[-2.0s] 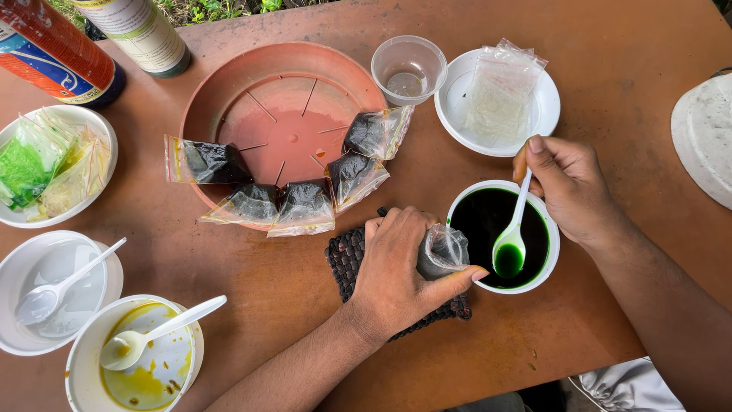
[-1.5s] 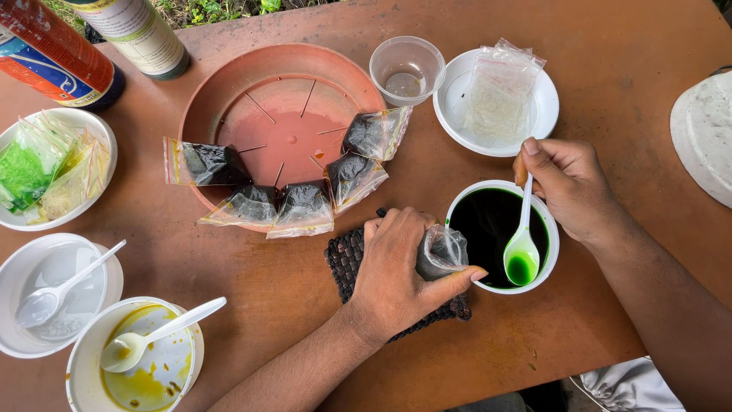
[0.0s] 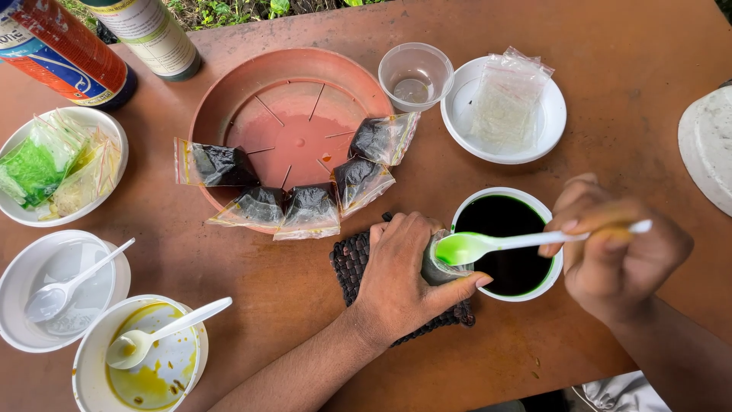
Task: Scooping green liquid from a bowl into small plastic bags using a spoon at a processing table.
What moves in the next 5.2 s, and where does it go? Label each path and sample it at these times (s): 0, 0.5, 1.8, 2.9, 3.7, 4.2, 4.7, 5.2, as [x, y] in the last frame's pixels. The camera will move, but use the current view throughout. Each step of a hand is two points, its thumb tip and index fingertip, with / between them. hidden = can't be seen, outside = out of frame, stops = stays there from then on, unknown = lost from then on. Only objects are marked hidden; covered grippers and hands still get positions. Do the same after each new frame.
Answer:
white plastic spoon with green stain: [509, 243] [521, 213] [521, 241] [519, 228] [528, 207] [520, 230] [527, 238] [531, 238]
right hand: [605, 236]/[571, 228] [585, 127]/[556, 167] [534, 158]/[528, 201] [618, 191]/[583, 203] [622, 130]/[595, 163] [560, 142]/[538, 184] [540, 151]/[531, 195] [542, 148]/[533, 192]

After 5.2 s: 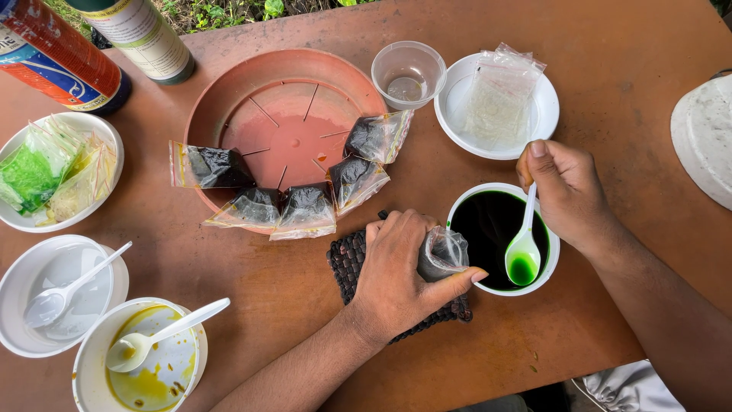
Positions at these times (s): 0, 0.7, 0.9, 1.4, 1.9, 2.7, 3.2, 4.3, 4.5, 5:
white plastic spoon with green stain: [526, 232] [514, 207] [506, 213] [511, 206] [524, 218] [525, 235] [529, 235] [515, 213] [501, 230] [531, 208]
right hand: [534, 142]/[527, 186] [592, 125]/[569, 169] [593, 154]/[560, 184] [616, 146]/[576, 169] [562, 136]/[539, 175] [537, 156]/[527, 197] [543, 145]/[533, 187] [610, 149]/[572, 185] [595, 204]/[561, 207] [642, 138]/[594, 174]

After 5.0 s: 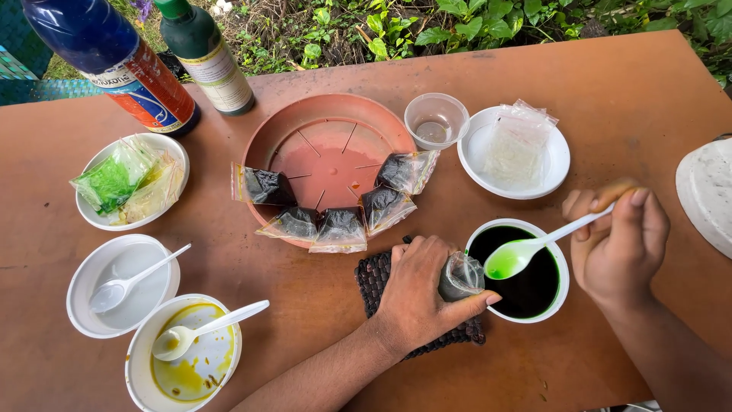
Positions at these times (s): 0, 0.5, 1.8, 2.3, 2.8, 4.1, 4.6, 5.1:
white plastic spoon with green stain: [541, 241] [526, 241] [535, 266] [541, 258] [526, 242] [528, 255] [533, 266] [538, 264]
right hand: [637, 188]/[597, 216] [578, 174]/[555, 203] [544, 191]/[537, 226] [563, 178]/[551, 211] [599, 178]/[574, 209] [577, 183]/[555, 210] [550, 192]/[540, 227] [553, 184]/[545, 222]

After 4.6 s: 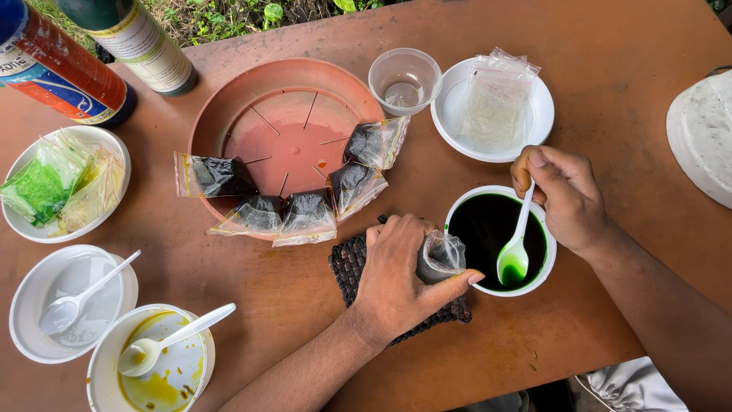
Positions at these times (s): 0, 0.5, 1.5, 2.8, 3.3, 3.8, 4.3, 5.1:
white plastic spoon with green stain: [518, 236] [524, 234] [480, 242] [513, 237] [518, 239] [524, 225] [518, 206] [528, 200]
right hand: [533, 153]/[524, 193] [536, 143]/[529, 186] [559, 220]/[517, 224] [541, 153]/[528, 193] [536, 155]/[527, 196] [558, 130]/[542, 171] [603, 129]/[568, 166] [630, 126]/[592, 159]

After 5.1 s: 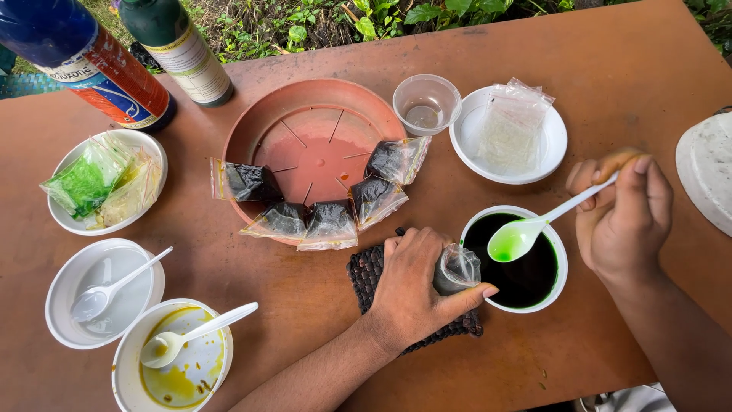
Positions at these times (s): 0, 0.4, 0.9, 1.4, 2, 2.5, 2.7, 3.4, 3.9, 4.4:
white plastic spoon with green stain: [542, 221] [520, 237] [523, 256] [529, 255] [538, 234] [526, 230] [524, 229] [509, 255] [524, 226] [524, 248]
right hand: [640, 156]/[604, 185] [570, 166]/[548, 196] [543, 182]/[531, 217] [548, 174]/[539, 212] [594, 151]/[568, 188] [607, 166]/[572, 198] [609, 169]/[574, 202] [606, 245]/[563, 237] [596, 157]/[570, 183] [555, 170]/[537, 207]

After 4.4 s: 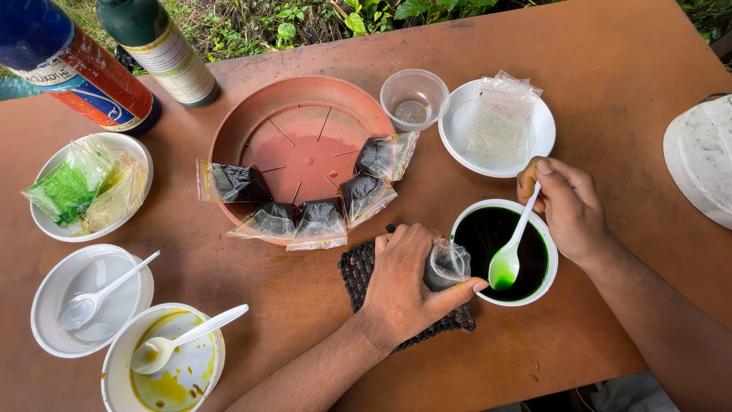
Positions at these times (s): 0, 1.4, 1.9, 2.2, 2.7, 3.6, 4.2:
white plastic spoon with green stain: [514, 241] [529, 240] [531, 227] [524, 222] [496, 257] [521, 233] [524, 249]
right hand: [542, 162]/[526, 199] [548, 156]/[539, 194] [586, 141]/[564, 180] [599, 146]/[570, 186] [585, 257]/[546, 246] [564, 157]/[544, 186] [543, 165]/[527, 203]

